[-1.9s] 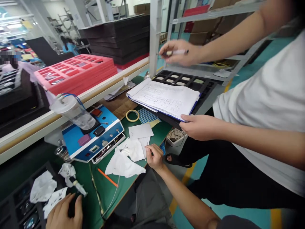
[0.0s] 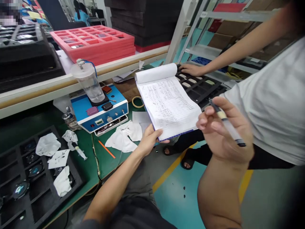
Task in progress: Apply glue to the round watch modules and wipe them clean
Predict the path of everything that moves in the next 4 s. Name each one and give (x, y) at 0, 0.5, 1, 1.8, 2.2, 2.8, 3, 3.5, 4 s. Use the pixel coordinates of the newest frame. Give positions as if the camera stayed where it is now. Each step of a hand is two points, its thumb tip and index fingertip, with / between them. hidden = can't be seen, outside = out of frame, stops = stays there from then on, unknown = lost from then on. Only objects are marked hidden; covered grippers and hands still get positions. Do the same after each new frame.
blue clipboard with paper forms: (167, 105) (162, 109) (159, 109) (160, 108) (162, 108) (165, 108) stops
pen with black tip: (227, 123) (194, 127) (188, 124) (185, 125) (192, 124) (182, 129) (180, 129) (181, 130) (183, 129)
left hand: (166, 129)/(165, 121) (156, 139)/(155, 129) (159, 138)/(155, 131) (161, 138)/(158, 133) (161, 138)/(157, 130) (163, 139)/(160, 134) stops
right hand: (211, 121)/(215, 100) (179, 126)/(175, 125) (173, 127)/(170, 128) (172, 128)/(169, 128) (176, 127)/(173, 128) (167, 134)/(164, 134) (166, 135)/(164, 135) (167, 135)/(165, 135) (168, 134)/(166, 135)

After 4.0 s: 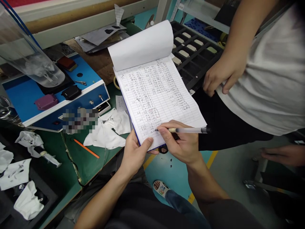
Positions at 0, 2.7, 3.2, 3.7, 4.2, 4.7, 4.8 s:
blue clipboard with paper forms: (157, 97) hidden hidden hidden (170, 57) stops

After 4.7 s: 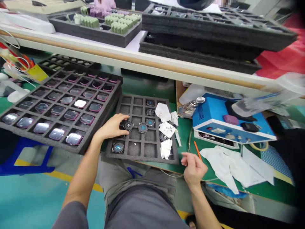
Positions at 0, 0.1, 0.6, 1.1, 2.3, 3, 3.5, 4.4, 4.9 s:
round black watch module: (128, 126) (129, 126) (128, 124) (129, 125) (196, 136) (184, 133) (176, 135) (164, 129) (162, 130)
small white wipe with black stains: (167, 130) (167, 130) (167, 130) (167, 130) (167, 130) (167, 130) (167, 130) (167, 130) (170, 123)
left hand: (128, 133)/(130, 119) (128, 133)/(131, 119) (131, 134)/(131, 122) (129, 135)/(131, 122) (201, 148)/(192, 126) (192, 141)/(182, 124) (184, 143)/(173, 127) (169, 132)/(158, 119) (166, 133)/(157, 124)
right hand: (190, 155)/(182, 155) (190, 155)/(182, 155) (193, 157)/(184, 157) (197, 161)/(186, 161) (211, 164)/(198, 162) (207, 151)/(199, 153) (201, 151)/(193, 152) (187, 139)/(185, 137) (182, 123)/(180, 126)

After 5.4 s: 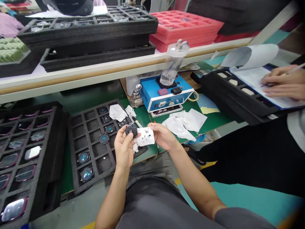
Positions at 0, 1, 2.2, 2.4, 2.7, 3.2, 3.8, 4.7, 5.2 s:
round black watch module: (131, 131) (130, 130) (143, 127) (144, 127) (143, 130) (142, 132) (144, 133) (148, 131) (142, 128)
small white wipe with black stains: (145, 136) (143, 136) (153, 119) (153, 119) (151, 123) (147, 124) (150, 125) (155, 120) (156, 132)
left hand: (133, 132)/(127, 127) (135, 130)/(127, 127) (146, 128)/(142, 125) (147, 128)/(142, 126) (146, 130)/(141, 129) (148, 132)/(143, 131) (150, 133)/(146, 131) (151, 132)/(148, 128) (146, 130)/(142, 126)
right hand: (150, 127)/(150, 131) (149, 137)/(145, 135) (154, 124)/(152, 124) (154, 124)/(151, 126) (152, 129)/(150, 130) (149, 132)/(148, 130) (151, 134)/(149, 131) (159, 123)/(157, 122) (161, 130)/(159, 133)

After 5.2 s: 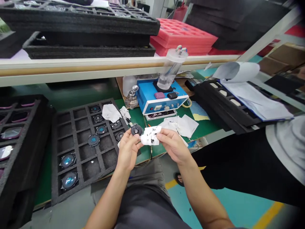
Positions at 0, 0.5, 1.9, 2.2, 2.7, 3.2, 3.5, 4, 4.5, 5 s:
round black watch module: (137, 130) (138, 128) (142, 126) (142, 122) (142, 128) (137, 131) (135, 133) (139, 137) (143, 141) (143, 134)
small white wipe with black stains: (151, 135) (154, 134) (156, 137) (156, 133) (169, 126) (141, 124) (139, 125) (141, 129) (143, 134) (161, 126)
left hand: (140, 133)/(136, 128) (150, 134)/(138, 125) (151, 132)/(141, 126) (156, 129)/(141, 122) (149, 128)/(141, 126) (144, 133)/(137, 128) (142, 134)/(138, 128) (143, 139)/(145, 132) (147, 141)/(146, 136) (145, 136)/(143, 131)
right hand: (156, 134)/(154, 137) (161, 136)/(156, 135) (162, 142)/(155, 142) (164, 144)/(170, 131) (173, 128)/(171, 129) (143, 131)/(141, 128) (142, 134)/(138, 129) (145, 135)/(141, 135) (148, 135)/(147, 136) (165, 127)/(164, 126)

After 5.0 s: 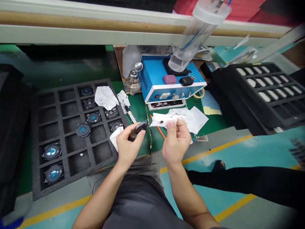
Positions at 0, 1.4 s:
round black watch module: (141, 128) (128, 126)
small white wipe with black stains: (164, 120) (149, 130)
left hand: (143, 131)/(141, 124) (135, 126)/(130, 123)
right hand: (170, 122)/(169, 121) (155, 123)/(151, 124)

